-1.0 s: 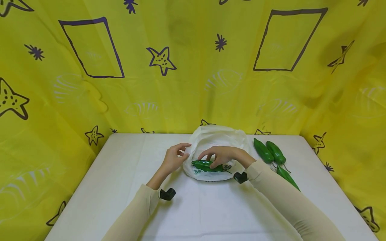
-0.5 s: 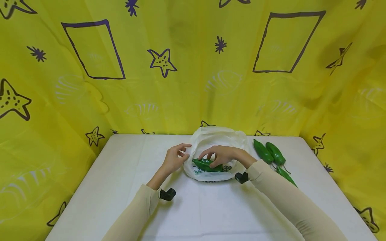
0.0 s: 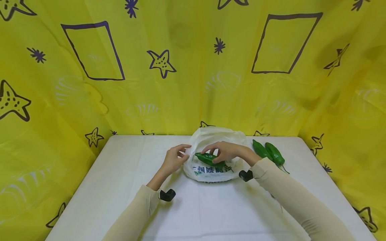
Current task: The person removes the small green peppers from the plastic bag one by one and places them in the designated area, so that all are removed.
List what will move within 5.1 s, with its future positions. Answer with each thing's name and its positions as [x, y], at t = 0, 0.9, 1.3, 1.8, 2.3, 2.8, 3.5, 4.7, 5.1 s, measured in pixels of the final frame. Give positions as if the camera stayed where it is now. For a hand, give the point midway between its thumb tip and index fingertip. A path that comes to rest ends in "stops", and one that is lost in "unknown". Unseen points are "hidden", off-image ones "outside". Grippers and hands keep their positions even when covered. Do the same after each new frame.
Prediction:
small green pepper: [210, 161] [214, 153] [218, 150] [228, 149] [246, 151] [263, 155] [286, 166] [303, 179] [303, 181]
right hand: [210, 159] [214, 153] [218, 149] [228, 147] [246, 149] [264, 154] [287, 162] [305, 174] [305, 178]

